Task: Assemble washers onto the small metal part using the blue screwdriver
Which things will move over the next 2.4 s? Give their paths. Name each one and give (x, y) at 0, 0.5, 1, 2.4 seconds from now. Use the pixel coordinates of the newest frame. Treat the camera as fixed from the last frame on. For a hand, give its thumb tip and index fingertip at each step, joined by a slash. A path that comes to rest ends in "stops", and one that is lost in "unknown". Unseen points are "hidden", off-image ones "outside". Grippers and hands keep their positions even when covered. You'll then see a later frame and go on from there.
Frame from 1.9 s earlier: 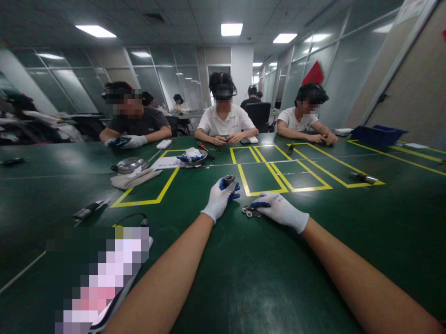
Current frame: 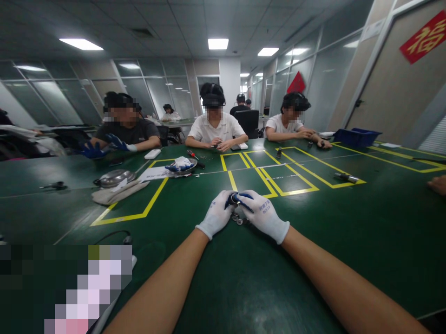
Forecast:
right hand: (241, 206)/(234, 198) (237, 206)/(233, 200) (235, 209)/(232, 202) (233, 210)/(228, 210)

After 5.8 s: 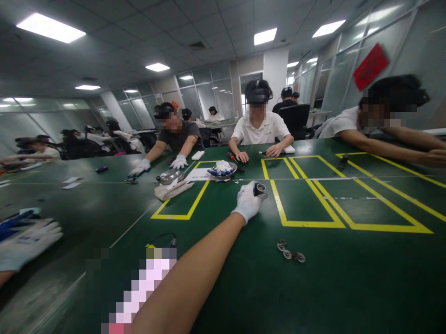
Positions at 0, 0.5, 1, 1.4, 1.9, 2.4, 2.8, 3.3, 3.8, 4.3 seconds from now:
black and silver cylindrical motor part: (259, 189) (231, 191) (148, 208) (131, 220) (132, 221) (102, 250) stops
black and silver cylindrical motor part: hidden (332, 206) (318, 210) (317, 211) (312, 214) (313, 217) (315, 219) (311, 220) (304, 220) (289, 222)
small metal washer: (261, 187) (240, 184) hidden hidden hidden hidden hidden hidden hidden hidden
left hand: (267, 194)/(261, 185) (245, 195)/(243, 187) (162, 205)/(155, 203) (138, 219)/(132, 215) (141, 218)/(131, 210) (232, 189)/(231, 172) (252, 200)/(246, 196) (268, 212)/(269, 215) (281, 220)/(280, 210) (279, 226)/(285, 207)

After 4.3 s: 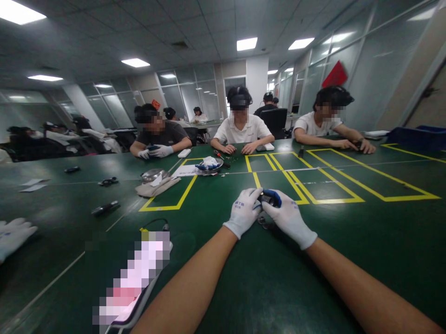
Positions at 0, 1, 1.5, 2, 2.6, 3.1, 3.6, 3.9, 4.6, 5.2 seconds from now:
black and silver cylindrical motor part: (265, 198) (247, 195) (253, 198) stops
small metal washer: hidden hidden (267, 204) (262, 199) (260, 198) stops
left hand: (259, 206)/(264, 190) (253, 198)/(250, 191) (260, 202)/(257, 192) (262, 203)/(261, 193) (261, 205)/(261, 195) (257, 204)/(259, 193) (256, 204)/(259, 195) (256, 203)/(259, 195) (254, 202)/(257, 194) (257, 203)/(259, 191)
right hand: (265, 203)/(263, 194) (261, 222)/(254, 218) (270, 204)/(267, 200) (268, 202)/(265, 198) (267, 205)/(262, 200) (265, 208)/(259, 202) (263, 209)/(258, 203) (263, 210)/(259, 206) (261, 210)/(258, 210) (263, 210)/(258, 205)

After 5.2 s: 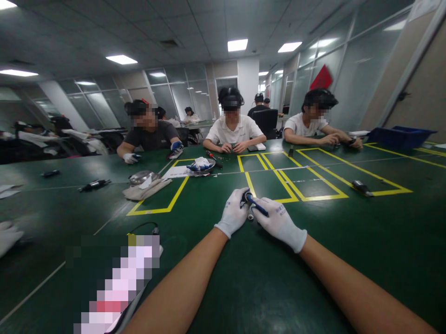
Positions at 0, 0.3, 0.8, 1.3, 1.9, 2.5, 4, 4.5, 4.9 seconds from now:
right hand: (254, 207)/(249, 203) (252, 209)/(248, 206) (252, 208)/(247, 206) (282, 182)/(290, 177) (232, 188)/(230, 180) (251, 204)/(248, 198) (251, 207)/(249, 202) stops

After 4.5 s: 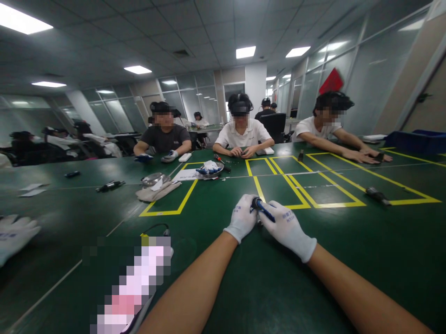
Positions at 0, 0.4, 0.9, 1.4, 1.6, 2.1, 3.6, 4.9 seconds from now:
black and silver cylindrical motor part: (256, 203) (257, 204) (252, 200) (252, 200) (254, 201) (255, 203) (254, 199) (241, 200)
black and silver cylindrical motor part: (377, 196) (377, 196) (377, 196) (377, 196) (377, 196) (377, 196) (375, 190) (279, 202)
small metal washer: hidden hidden (255, 198) hidden hidden hidden (256, 198) (242, 199)
left hand: (255, 207)/(259, 199) (256, 208)/(261, 199) (254, 204)/(256, 196) (255, 205)/(256, 196) (254, 205)/(257, 197) (255, 205)/(257, 197) (258, 202)/(257, 194) (243, 202)/(243, 195)
right hand: (260, 212)/(258, 210) (263, 212)/(260, 210) (263, 205)/(259, 202) (257, 217)/(255, 212) (259, 216)/(256, 210) (257, 215)/(254, 213) (354, 188)/(377, 188) (274, 204)/(275, 195)

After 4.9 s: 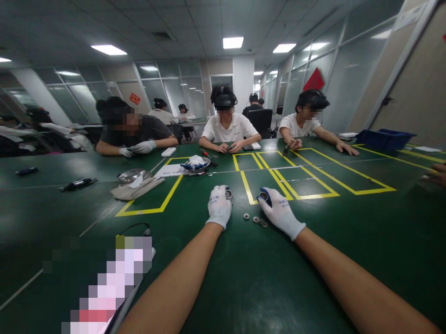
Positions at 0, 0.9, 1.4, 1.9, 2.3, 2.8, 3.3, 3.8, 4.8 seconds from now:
black and silver cylindrical motor part: (228, 195) (148, 208) (103, 215) stops
black and silver cylindrical motor part: (264, 196) (259, 201) stops

